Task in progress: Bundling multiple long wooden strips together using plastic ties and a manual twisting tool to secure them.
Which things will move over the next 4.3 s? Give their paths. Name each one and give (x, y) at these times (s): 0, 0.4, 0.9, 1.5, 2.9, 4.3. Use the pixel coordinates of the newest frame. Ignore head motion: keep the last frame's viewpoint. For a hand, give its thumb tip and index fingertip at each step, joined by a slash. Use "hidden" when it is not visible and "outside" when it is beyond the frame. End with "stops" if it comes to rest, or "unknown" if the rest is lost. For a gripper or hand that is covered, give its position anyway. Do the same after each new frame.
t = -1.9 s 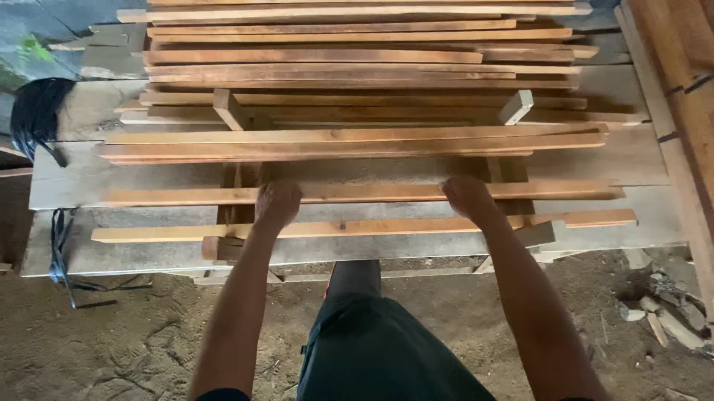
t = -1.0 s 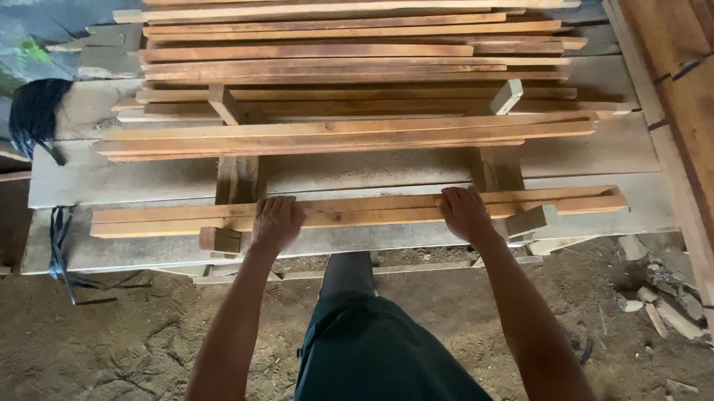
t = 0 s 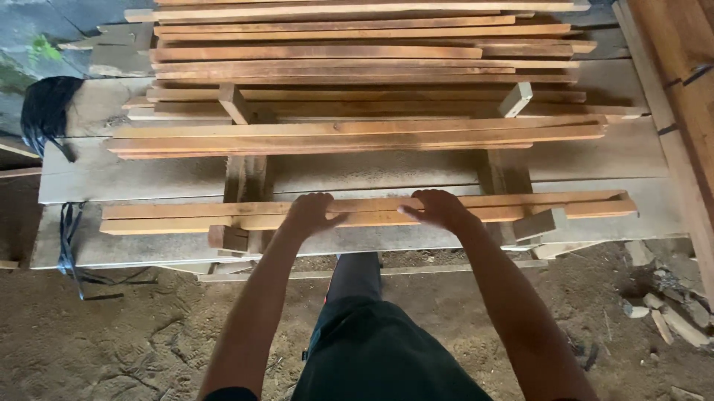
long reddish wooden strip: (357, 140) (357, 140) (353, 138) (350, 146) (358, 190) (360, 191)
left hand: (349, 219)/(328, 204) (324, 189)/(320, 190) (285, 139)/(284, 155) (278, 151)/(273, 164) (300, 189)/(295, 197) (300, 193)/(294, 188)
right hand: (403, 212)/(415, 201) (418, 178)/(420, 187) (457, 132)/(461, 154) (461, 149)/(461, 155) (434, 190)/(440, 193) (433, 187)/(443, 183)

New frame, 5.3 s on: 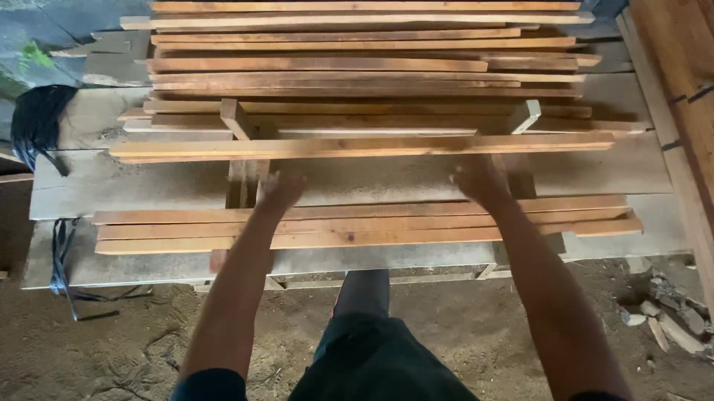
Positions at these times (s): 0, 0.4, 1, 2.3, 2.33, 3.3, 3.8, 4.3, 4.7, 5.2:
long pale wooden strip: (361, 145) (363, 146) (360, 146) (356, 186) (356, 185) (360, 188) stops
left hand: (304, 179)/(295, 181) (310, 164)/(303, 145) (306, 163)/(298, 146) (305, 187)/(293, 190) (304, 188)/(293, 189) (304, 193)/(294, 187) (317, 185)/(309, 183) (348, 177)/(336, 177) (339, 181)/(332, 182) (338, 175)/(330, 189)
right hand: (449, 174)/(454, 168) (445, 175)/(452, 133) (443, 150)/(451, 149) (442, 188)/(452, 183) (443, 189)/(451, 182) (439, 194)/(455, 168) (447, 185)/(455, 189) (403, 161)/(425, 186) (406, 171)/(427, 189) (417, 176)/(427, 187)

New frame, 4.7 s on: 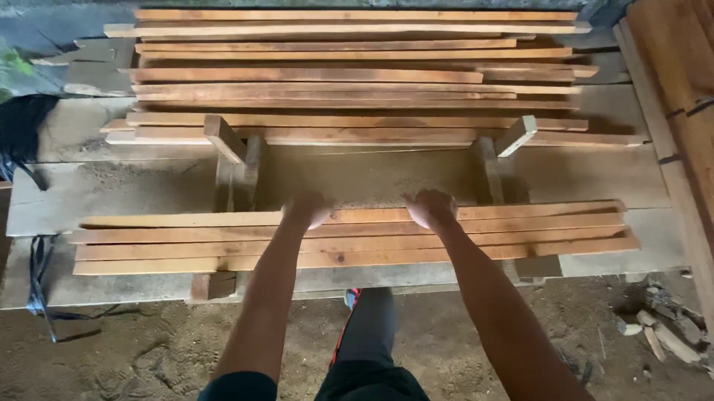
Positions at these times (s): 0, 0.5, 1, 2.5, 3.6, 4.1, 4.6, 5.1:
long pale wooden strip: (354, 215) (355, 214) (346, 207) (365, 202) (353, 207) (371, 200) (363, 199) (340, 199)
left hand: (331, 206)/(324, 205) (330, 200)/(322, 215) (265, 203)/(259, 191) (285, 206)/(278, 201) (193, 224)/(181, 195) (52, 206)/(70, 186) (90, 209)/(110, 190) (114, 210)/(118, 191)
right hand: (401, 195)/(423, 213) (412, 199)/(422, 209) (457, 201)/(460, 216) (400, 208)/(415, 204) (287, 215)/(300, 198) (287, 215)/(301, 199) (276, 214)/(287, 196) (276, 212)/(284, 197)

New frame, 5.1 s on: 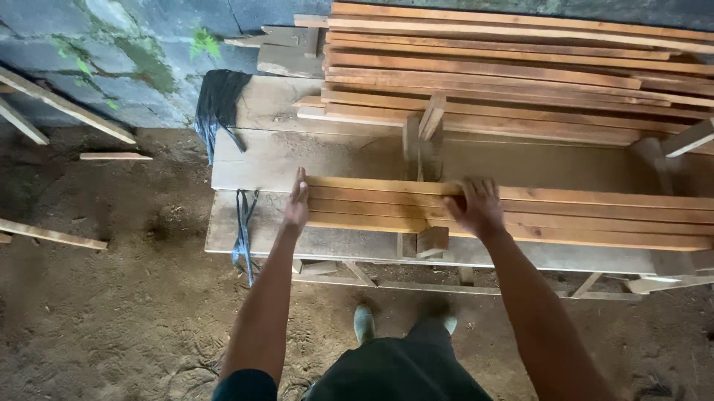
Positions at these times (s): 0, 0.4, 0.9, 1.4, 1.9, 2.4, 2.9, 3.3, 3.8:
left hand: (305, 183)/(304, 168) (306, 183)/(297, 176) (316, 192)/(310, 197) (303, 188)/(302, 197) (303, 190)/(302, 180) (304, 190)/(302, 180) (358, 192)/(359, 178) (369, 203)/(361, 176) (364, 200)/(364, 178)
right hand: (446, 201)/(457, 187) (447, 207)/(447, 198) (435, 199)/(440, 181) (429, 192)/(428, 182) (425, 194)/(423, 181) (422, 192)/(419, 178) (420, 195)/(420, 179) (417, 195)/(423, 168) (369, 201)/(374, 180)

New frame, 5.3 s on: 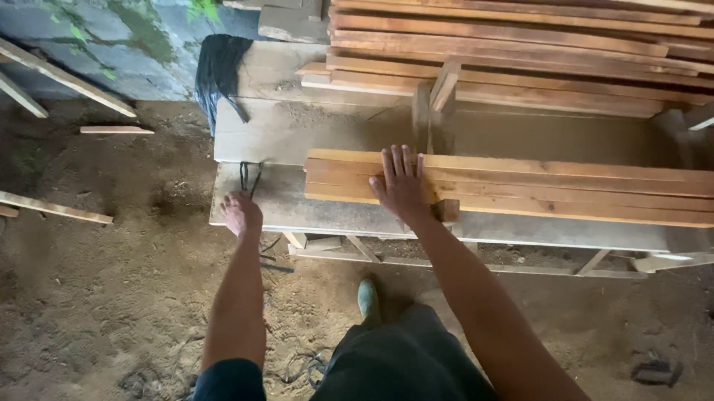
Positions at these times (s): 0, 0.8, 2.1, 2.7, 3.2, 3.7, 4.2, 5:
dark blue plastic tie: hidden (272, 223) (433, 163) (422, 148) (488, 144) (531, 167) (495, 139) (470, 174)
left hand: (245, 196)/(239, 198) (250, 145)/(261, 150) (440, 180)/(438, 171) (429, 146)/(434, 154) (498, 138)/(493, 147) (538, 163)/(533, 166) (480, 177)/(471, 171) (480, 222)/(476, 206)
right hand: (372, 182)/(385, 152) (369, 178)/(383, 149) (437, 194)/(454, 210) (545, 214)/(536, 201) (625, 182)/(620, 167) (538, 177)/(535, 162) (493, 142)/(489, 141) (470, 171)/(470, 175)

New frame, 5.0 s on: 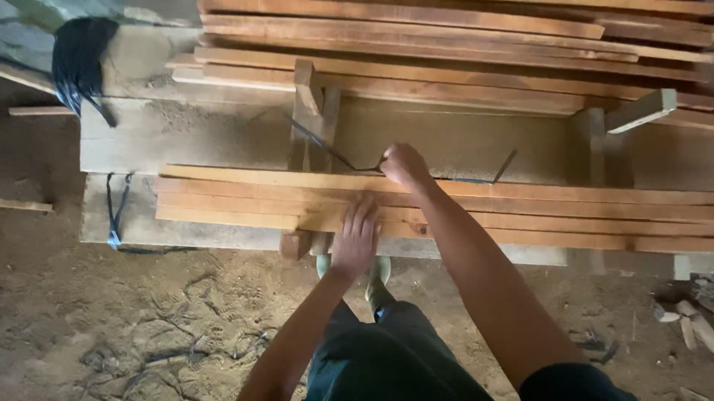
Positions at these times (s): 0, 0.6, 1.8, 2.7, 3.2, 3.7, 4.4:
dark blue plastic tie: (385, 167) (384, 170) (379, 216) (382, 229) (367, 189) (369, 168) (370, 162)
left hand: (376, 227)/(373, 209) (391, 239)/(389, 227) (364, 256)/(378, 248) (376, 258)/(384, 237) (366, 194)/(364, 179) (372, 163)/(369, 165) (374, 170)/(370, 173)
right hand: (384, 165)/(386, 168) (386, 162)/(390, 169) (398, 207)/(398, 203) (391, 182)/(381, 174) (374, 163)/(370, 164) (377, 162)/(376, 152) (373, 165)/(377, 162)

